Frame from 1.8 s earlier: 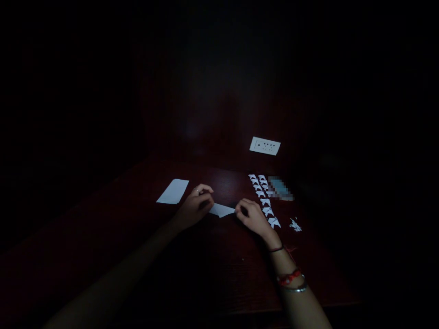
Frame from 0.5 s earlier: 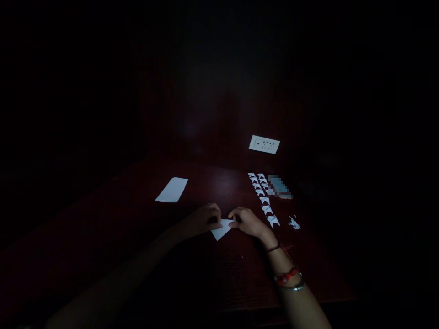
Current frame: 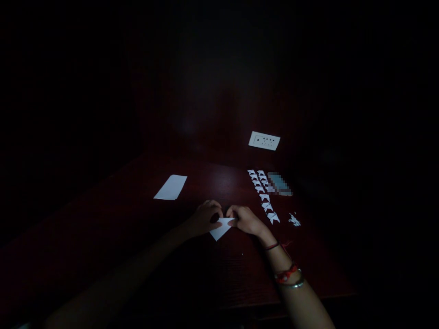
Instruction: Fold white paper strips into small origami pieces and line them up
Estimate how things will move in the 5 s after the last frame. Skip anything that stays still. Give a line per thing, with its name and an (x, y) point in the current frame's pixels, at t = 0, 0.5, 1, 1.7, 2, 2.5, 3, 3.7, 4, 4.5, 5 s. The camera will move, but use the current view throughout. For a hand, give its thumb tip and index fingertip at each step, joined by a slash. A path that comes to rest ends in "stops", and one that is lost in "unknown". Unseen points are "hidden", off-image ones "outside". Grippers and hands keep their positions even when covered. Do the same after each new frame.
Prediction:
folded white paper piece: (221, 227) (220, 228) (218, 229) (219, 229) (219, 229) (220, 228) (219, 230) (222, 213) (222, 212) (217, 208) (222, 211)
left hand: (221, 222)/(222, 218) (220, 216)/(220, 219) (221, 219)/(220, 222) (216, 222)/(222, 225) (215, 223)/(220, 225) (214, 223)/(220, 225) (216, 222)/(221, 224) (219, 209)/(221, 210) (219, 209)/(222, 209) (211, 203)/(213, 205) (218, 209)/(222, 209)
right hand: (231, 223)/(227, 218) (230, 218)/(225, 219) (231, 222)/(226, 224) (233, 224)/(230, 225) (236, 225)/(232, 224) (241, 218)/(235, 217) (230, 222)/(229, 223) (228, 211)/(226, 212) (230, 211)/(227, 213) (243, 203)/(241, 205) (235, 211)/(233, 213)

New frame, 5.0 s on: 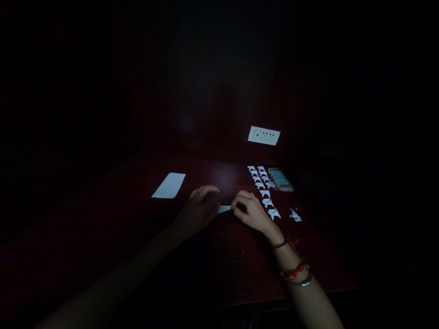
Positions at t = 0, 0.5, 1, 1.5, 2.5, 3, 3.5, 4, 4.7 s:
left hand: (218, 207)/(222, 207) (221, 208)/(224, 207) (207, 196)/(210, 196) (219, 206)/(221, 208) (219, 208)/(221, 210) (219, 207)/(221, 208) (220, 208)/(222, 209) stops
right hand: (235, 209)/(233, 211) (230, 209)/(228, 210) (239, 203)/(237, 206) (228, 209)/(226, 204) (233, 204)/(232, 208) (230, 205)/(229, 207) (230, 207)/(229, 208) (229, 208)/(228, 208) (230, 209)/(230, 211)

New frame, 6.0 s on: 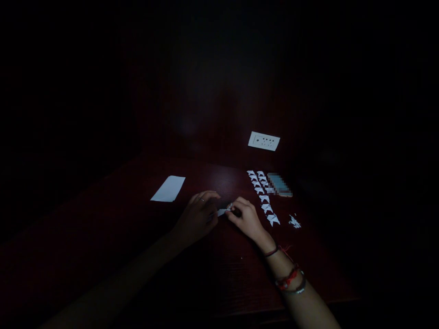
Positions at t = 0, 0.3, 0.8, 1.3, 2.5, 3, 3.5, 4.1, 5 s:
thin white paper scrap: hidden (225, 207) (229, 204) (228, 206) (232, 200) (244, 194) (226, 209) (225, 209) (261, 197)
right hand: (230, 213)/(229, 213) (232, 212)/(229, 214) (232, 210)/(232, 213) (232, 210)/(230, 214) (230, 211)/(230, 210) (240, 202)/(239, 206) (229, 212)/(227, 214) (229, 214)/(228, 215) (264, 203)/(262, 204)

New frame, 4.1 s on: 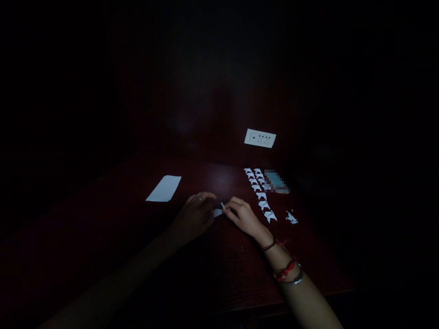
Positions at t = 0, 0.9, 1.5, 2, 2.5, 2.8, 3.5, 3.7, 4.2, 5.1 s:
folded white paper piece: (217, 213) (215, 215) (213, 223) (218, 224) (209, 223) (213, 219) (214, 210) (213, 212) (220, 212) (217, 220)
thin white paper scrap: (222, 207) (258, 194) (299, 209) hidden hidden hidden hidden hidden hidden hidden
left hand: (212, 213)/(214, 214) (211, 209)/(210, 213) (254, 226)/(260, 218) (225, 218)/(228, 210) (205, 229)/(210, 220) (208, 228)/(210, 222) (209, 217)/(209, 218) (207, 210)/(209, 213) (209, 223)/(217, 218) (203, 229)/(217, 228)
right hand: (227, 211)/(225, 213) (262, 199)/(259, 200) (299, 219)/(298, 221) (255, 220)/(250, 215) (217, 225)/(213, 217) (224, 223)/(219, 213) (223, 217)/(219, 207) (223, 211)/(221, 211) (227, 212)/(225, 205) (224, 219)/(223, 219)

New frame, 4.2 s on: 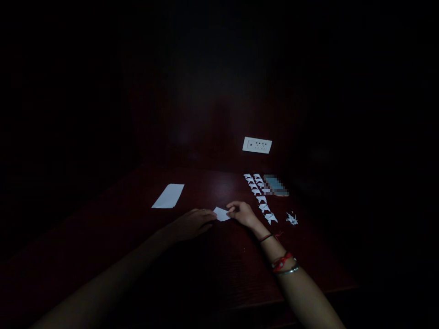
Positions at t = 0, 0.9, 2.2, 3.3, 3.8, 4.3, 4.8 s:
folded white paper piece: (222, 214) (219, 220) (219, 220) (213, 222) (213, 222) (211, 223) (213, 219)
left hand: (211, 225)/(219, 220) (207, 229)/(219, 228) (206, 230)/(223, 230) (195, 226)/(215, 232) (194, 225)/(211, 231) (206, 225)/(212, 229) (212, 218)/(213, 218)
right hand: (228, 214)/(226, 208) (226, 220)/(225, 221) (224, 215)/(222, 217) (223, 227)/(213, 228) (233, 223)/(225, 225) (216, 229)/(212, 227) (219, 216)/(219, 216)

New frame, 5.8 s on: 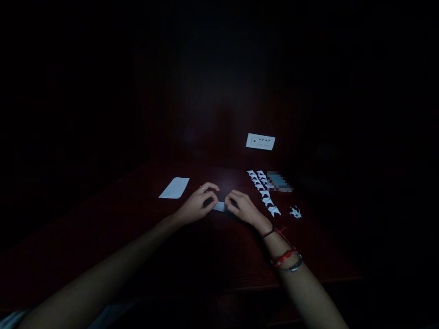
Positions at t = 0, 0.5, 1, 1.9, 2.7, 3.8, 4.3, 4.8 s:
left hand: (216, 202)/(218, 204) (215, 207)/(218, 208) (218, 217)/(222, 208) (216, 206)/(217, 207) (220, 204)/(222, 206) (217, 200)/(217, 202) (213, 200)/(215, 202) (219, 205)/(220, 206)
right hand: (227, 204)/(226, 206) (230, 209)/(226, 203) (226, 217)/(225, 204) (228, 207)/(227, 204) (226, 206)/(224, 207) (226, 205)/(226, 205) (228, 203)/(227, 199) (224, 206)/(223, 206)

